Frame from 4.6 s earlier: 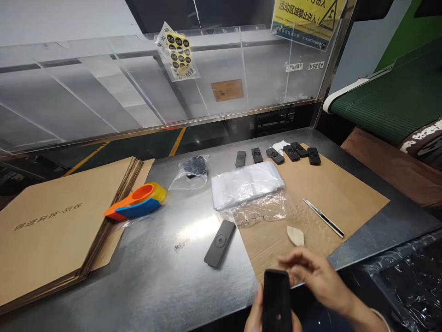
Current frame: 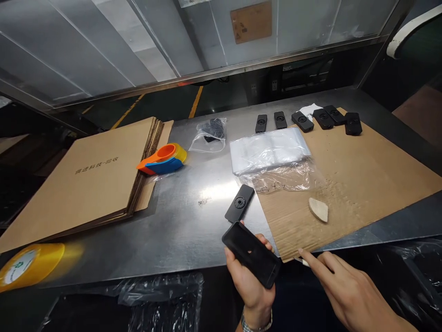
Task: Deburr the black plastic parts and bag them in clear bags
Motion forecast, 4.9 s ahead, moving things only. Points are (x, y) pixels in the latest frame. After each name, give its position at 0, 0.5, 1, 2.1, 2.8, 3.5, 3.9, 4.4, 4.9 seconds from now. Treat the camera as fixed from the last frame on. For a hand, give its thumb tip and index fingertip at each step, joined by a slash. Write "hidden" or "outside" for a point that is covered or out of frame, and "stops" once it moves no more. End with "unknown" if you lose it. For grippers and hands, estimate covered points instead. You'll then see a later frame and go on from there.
black plastic shell: (251, 255) (256, 256) (258, 257) (269, 259) (265, 256) (269, 259) (269, 256) (283, 256) (300, 267)
metal utility knife: (307, 264) (307, 281) (309, 280) (308, 299) (311, 272) (304, 271) (316, 265) (309, 278) (304, 272)
left hand: (229, 246)/(242, 224) (234, 245)/(248, 223) (237, 247)/(250, 224) (248, 256)/(267, 231) (245, 246)/(252, 223) (248, 258)/(268, 243) (246, 248)/(268, 238) (268, 235)/(293, 249) (286, 242)/(306, 257)
right hand: (325, 274)/(301, 251) (315, 285)/(301, 266) (315, 283)/(303, 265) (302, 285)/(312, 315) (293, 267)/(298, 278) (298, 272)/(301, 283) (300, 265)/(305, 281) (297, 283)/(303, 287) (297, 277)/(316, 288)

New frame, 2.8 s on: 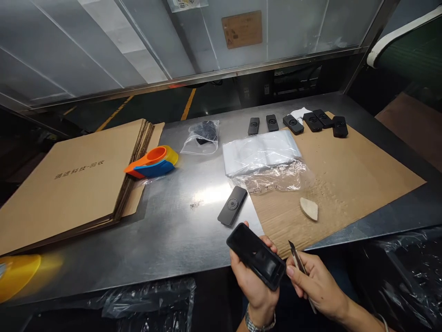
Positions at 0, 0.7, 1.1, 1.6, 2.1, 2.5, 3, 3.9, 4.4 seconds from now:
black plastic shell: (256, 255) (260, 258) (261, 255) (274, 255) (291, 265) (304, 290) (305, 289) (297, 284) (289, 273)
metal utility knife: (301, 268) (295, 269) (306, 262) (299, 275) (295, 269) (307, 245) (308, 243) (309, 243) (319, 275)
left hand: (237, 246)/(244, 224) (239, 258)/(259, 243) (238, 249)/(259, 237) (261, 235)/(284, 248) (278, 241)/(297, 255) (287, 251)/(320, 294) (287, 254)/(323, 299) (280, 251)/(311, 273) (275, 244)/(303, 266)
right hand: (284, 264)/(289, 276) (289, 269)/(292, 280) (290, 262)/(295, 278) (288, 280)/(294, 284) (288, 275)/(306, 284) (295, 253)/(291, 251) (297, 244)/(310, 254) (296, 245)/(293, 248) (315, 306)/(307, 241)

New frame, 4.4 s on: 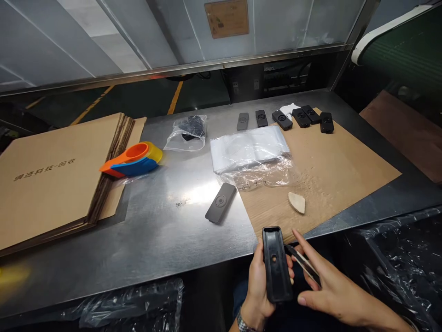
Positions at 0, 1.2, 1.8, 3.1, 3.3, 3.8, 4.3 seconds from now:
black plastic shell: (276, 265) (274, 255) (275, 253) (281, 262) (282, 264) stops
metal utility knife: (304, 265) (290, 252) (290, 251) (288, 251) (288, 252) (290, 253) (289, 247)
left hand: (263, 238)/(289, 257) (277, 254)/(260, 231) (279, 253)/(262, 231) (280, 258)/(266, 236) (282, 261)/(266, 237) (284, 262)/(269, 238) (285, 267)/(270, 238)
right hand: (299, 294)/(294, 233) (292, 256)/(281, 244) (293, 255)/(284, 248) (289, 253)/(288, 262) (289, 253)/(292, 265) (290, 253)/(291, 265) (291, 249)/(299, 262)

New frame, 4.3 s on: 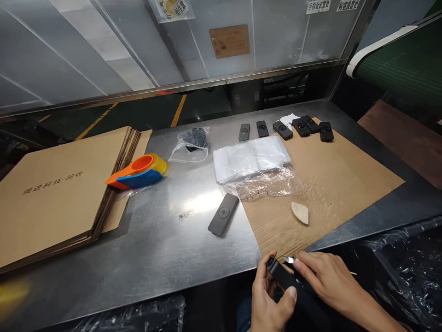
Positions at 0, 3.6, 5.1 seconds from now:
black plastic shell: (290, 283) hidden (295, 237)
metal utility knife: (294, 262) (326, 196) (326, 196)
clear plastic bag: hidden (257, 170) (258, 195)
left hand: (291, 284)/(274, 252) (265, 157)/(269, 155) (262, 213)/(267, 207)
right hand: (296, 264)/(305, 279) (276, 172)/(275, 179) (303, 240)/(300, 243)

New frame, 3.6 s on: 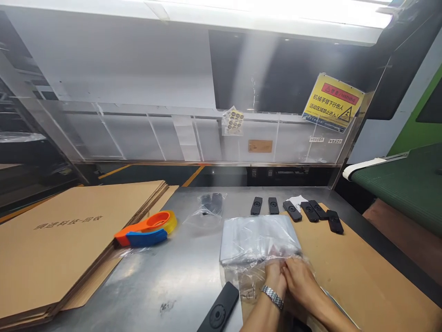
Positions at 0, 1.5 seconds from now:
clear plastic bag: (266, 256) (265, 296)
left hand: (274, 241)/(279, 239) outside/(275, 321)
right hand: (286, 265)/(284, 274) outside

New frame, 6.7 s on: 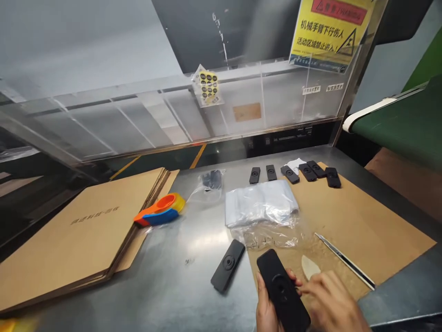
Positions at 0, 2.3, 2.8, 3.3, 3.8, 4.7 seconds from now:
black plastic shell: (282, 290) outside outside outside outside outside
beige wedge-shaped pad: (310, 268) outside outside outside (309, 324) outside
left hand: (263, 270)/(290, 276) outside outside outside outside outside
right hand: (314, 287)/(305, 274) outside outside outside outside/(299, 311) outside

